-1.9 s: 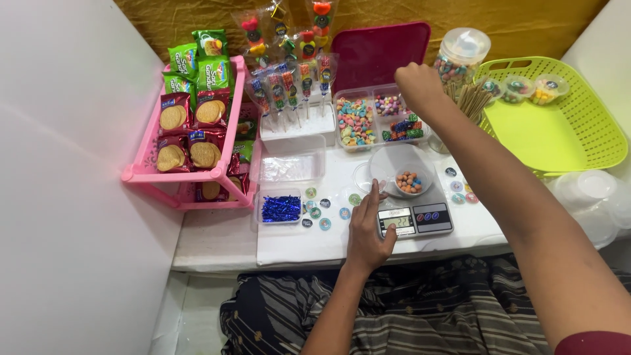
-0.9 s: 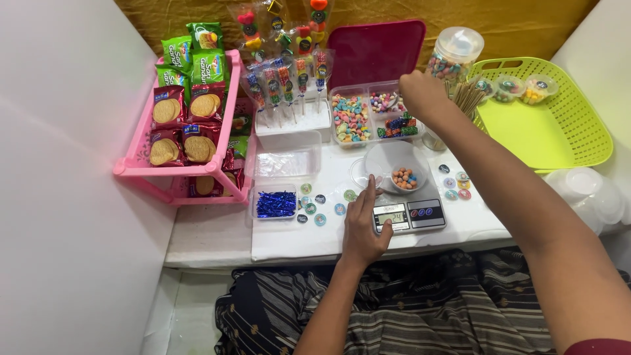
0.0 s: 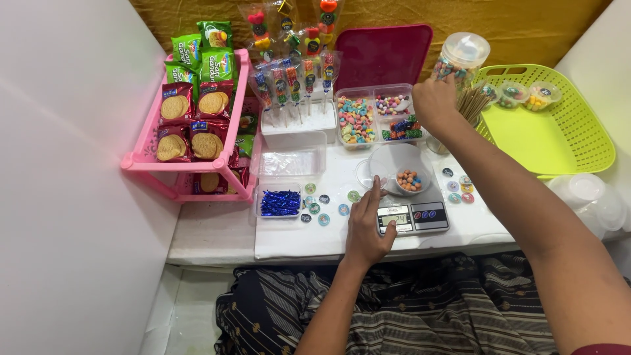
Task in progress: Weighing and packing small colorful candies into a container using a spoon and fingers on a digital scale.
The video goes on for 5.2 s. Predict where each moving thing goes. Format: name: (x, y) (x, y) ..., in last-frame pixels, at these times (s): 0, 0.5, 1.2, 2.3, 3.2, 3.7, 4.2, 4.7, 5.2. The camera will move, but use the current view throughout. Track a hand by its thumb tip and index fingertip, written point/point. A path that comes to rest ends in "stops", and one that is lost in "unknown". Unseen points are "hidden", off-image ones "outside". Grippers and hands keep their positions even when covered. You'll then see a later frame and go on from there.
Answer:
white plastic spoon: (404, 105) (404, 99) (394, 99) (415, 124) (409, 92) (403, 97) (399, 100) stops
right hand: (428, 96)/(423, 100) (431, 92)/(427, 93) (423, 92)/(419, 94) (449, 132)/(443, 126) (433, 80)/(426, 83) (411, 72)/(409, 76) (402, 80)/(406, 78) (416, 98)/(416, 99) (418, 93)/(415, 94)

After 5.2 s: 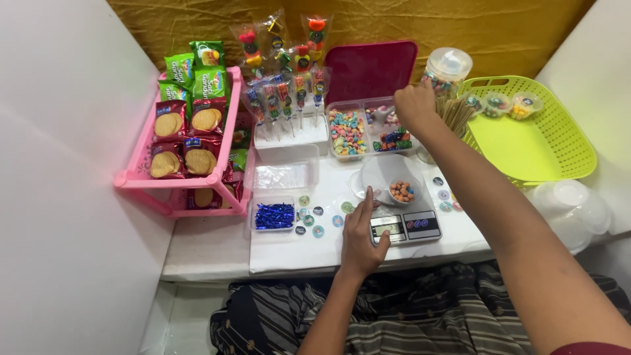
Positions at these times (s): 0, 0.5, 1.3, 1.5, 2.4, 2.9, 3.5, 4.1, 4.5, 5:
right hand: (407, 106)/(404, 107) (408, 90)/(410, 92) (396, 99)/(401, 98) (397, 98)/(398, 98) (395, 95)/(396, 96) (399, 101)/(399, 97) (395, 106)/(393, 100) (401, 98)/(406, 100) (399, 100)/(408, 102) (412, 90)/(408, 97)

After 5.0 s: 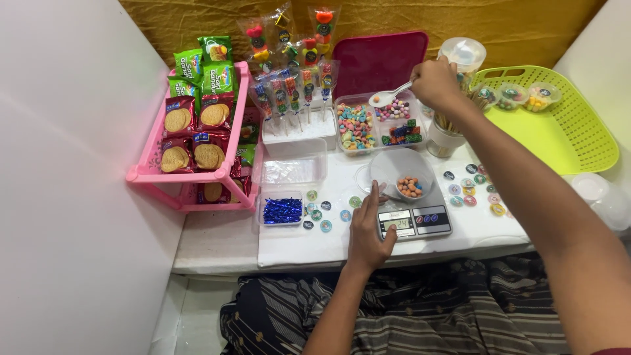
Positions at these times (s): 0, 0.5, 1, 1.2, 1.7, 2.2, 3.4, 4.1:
white plastic spoon: (389, 96) (421, 153) (426, 172) (429, 171) (424, 174) (423, 172) (433, 170) (428, 178)
right hand: (420, 83)/(415, 90) (449, 137)/(451, 141) (454, 155)/(451, 164) (461, 152)/(456, 162) (455, 157)/(449, 166) (453, 162)/(443, 167) (463, 161)/(453, 161) (456, 168)/(447, 166)

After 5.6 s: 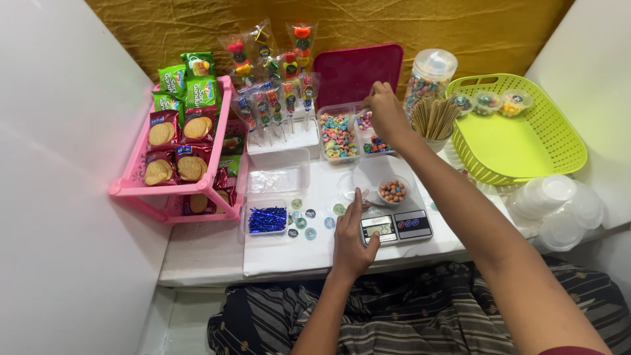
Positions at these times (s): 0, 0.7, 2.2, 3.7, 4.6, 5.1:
right hand: (374, 109)/(364, 109) (369, 103)/(365, 105) (369, 101)/(366, 108) (375, 110)/(373, 115) (398, 88)/(391, 89) (385, 100)/(387, 98)

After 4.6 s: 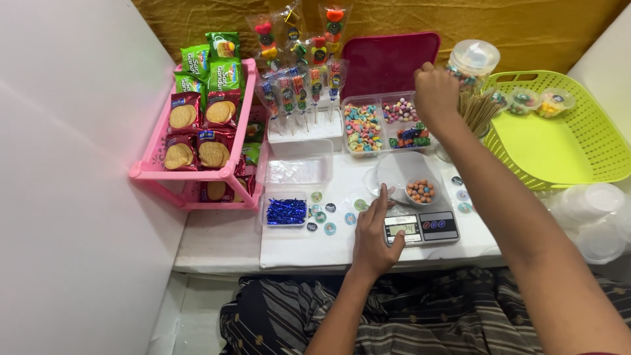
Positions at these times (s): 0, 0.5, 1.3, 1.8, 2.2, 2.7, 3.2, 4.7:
white plastic spoon: hidden hidden (407, 99) (405, 123) (407, 112) (409, 97) (409, 112) (440, 139)
right hand: (430, 81)/(422, 82) (414, 93)/(416, 91) (422, 86)/(413, 85) (407, 99)/(405, 102) (411, 103)/(413, 101) (424, 107)/(415, 95) (424, 122)/(414, 110) (463, 154)/(452, 137)

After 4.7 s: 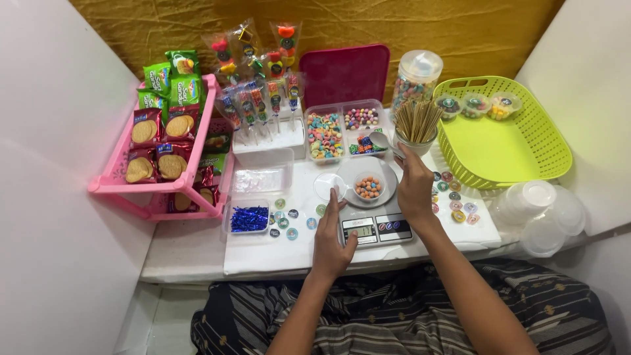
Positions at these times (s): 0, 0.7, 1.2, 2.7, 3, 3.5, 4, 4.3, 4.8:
white plastic spoon: (385, 144) (383, 146) (378, 150) (368, 137) stops
small clear cup of orange candies: (368, 186) (368, 186) (368, 186) (354, 182) (368, 180) (373, 191) (367, 199) (365, 201) (363, 203)
small clear round lid: (328, 186) (328, 186) (328, 186) (328, 186) (338, 184) (355, 180) (365, 189) stops
left hand: (355, 234)/(332, 188) (352, 233)/(330, 188) (349, 228)/(325, 187) (345, 227)/(331, 194) (355, 225)/(335, 185) (362, 206)/(365, 181) (366, 200)/(359, 182) (366, 203)/(358, 187) (363, 208)/(358, 186)
right hand: (408, 156)/(398, 141) (405, 158)/(399, 147) (399, 160)/(390, 149) (357, 196)/(353, 166) (367, 194)/(368, 159) (359, 206)/(362, 159) (367, 205)/(357, 178) (367, 205)/(358, 181) (361, 211)/(357, 182)

